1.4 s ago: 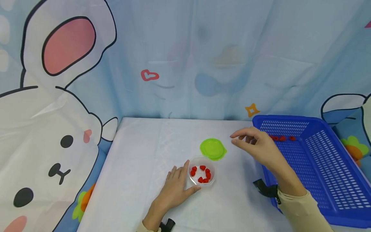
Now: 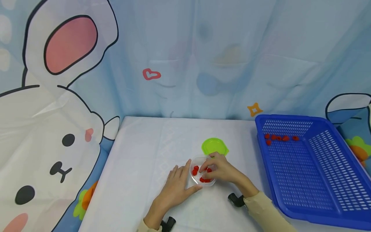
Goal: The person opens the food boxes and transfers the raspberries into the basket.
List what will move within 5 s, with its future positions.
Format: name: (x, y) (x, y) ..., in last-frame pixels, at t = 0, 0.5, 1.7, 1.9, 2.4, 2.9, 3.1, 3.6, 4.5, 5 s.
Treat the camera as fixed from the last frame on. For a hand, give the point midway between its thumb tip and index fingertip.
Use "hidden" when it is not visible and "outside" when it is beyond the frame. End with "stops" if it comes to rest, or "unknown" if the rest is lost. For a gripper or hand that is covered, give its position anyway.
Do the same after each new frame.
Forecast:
red raspberry: (202, 180) (202, 180) (201, 180) (201, 181) (201, 179) (199, 174) (201, 170) (204, 166) (224, 153) (271, 128)
right hand: (212, 173) (213, 177) (213, 177) (213, 177) (213, 177) (211, 173) (213, 170) (217, 165) (236, 153) (280, 130)

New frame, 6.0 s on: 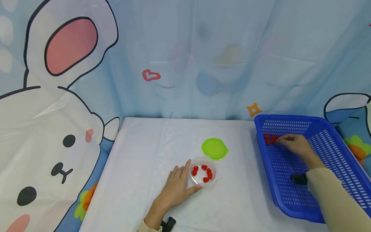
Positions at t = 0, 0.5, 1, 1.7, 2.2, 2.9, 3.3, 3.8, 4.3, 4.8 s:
red raspberry: (206, 180) (206, 180) (206, 180) (206, 180) (206, 180) (205, 179) (202, 174) (201, 165) (205, 159) (210, 154)
right hand: (286, 138) (276, 126) (243, 142) (218, 163) (214, 174) (215, 177) (212, 172) (212, 164) (215, 158) (221, 154)

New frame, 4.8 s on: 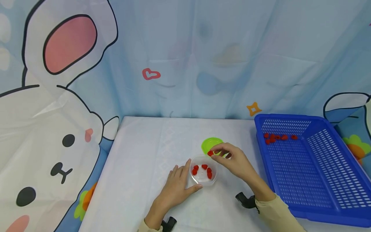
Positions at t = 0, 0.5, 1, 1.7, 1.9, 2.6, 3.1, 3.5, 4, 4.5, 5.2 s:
red raspberry: (210, 153) (241, 134) (278, 126) (278, 139) stops
red raspberry: (210, 175) (210, 175) (210, 175) (210, 175) (210, 175) (210, 175) (210, 175) (210, 175) (210, 175) (208, 175) (203, 168)
right hand: (221, 153) (250, 134) (286, 125) (288, 137) (288, 134) (265, 128) (235, 141) (219, 159) (219, 172) (219, 177) (213, 167)

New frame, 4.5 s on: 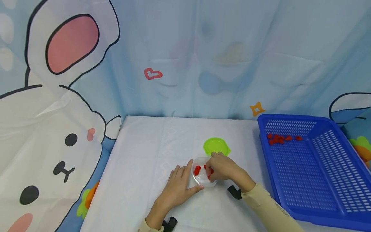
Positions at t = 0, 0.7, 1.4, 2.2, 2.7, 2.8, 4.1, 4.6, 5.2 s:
red raspberry: (210, 176) (204, 169) (205, 160) (235, 144) (284, 128) (285, 131) (291, 147) stops
right hand: (220, 177) (215, 167) (216, 159) (246, 144) (292, 128) (294, 130) (280, 128) (241, 144) (220, 160)

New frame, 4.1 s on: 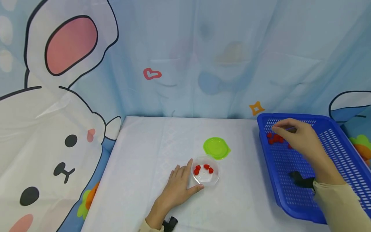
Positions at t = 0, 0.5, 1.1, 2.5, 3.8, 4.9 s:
red raspberry: (206, 166) (206, 166) (206, 166) (204, 168) (208, 158) (280, 128)
right hand: (280, 127) (240, 144) (220, 159) (214, 168) (218, 159) (288, 129)

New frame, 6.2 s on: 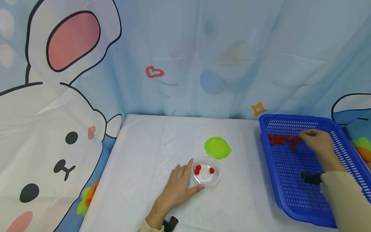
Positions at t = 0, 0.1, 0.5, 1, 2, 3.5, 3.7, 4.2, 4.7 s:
red raspberry: (212, 171) (212, 171) (212, 171) (212, 171) (212, 171) (208, 168) (208, 166) (208, 161) (216, 151)
right hand: (307, 133) (304, 129) (281, 127) (253, 140) (219, 167) (217, 165) (217, 164) (218, 158) (228, 147)

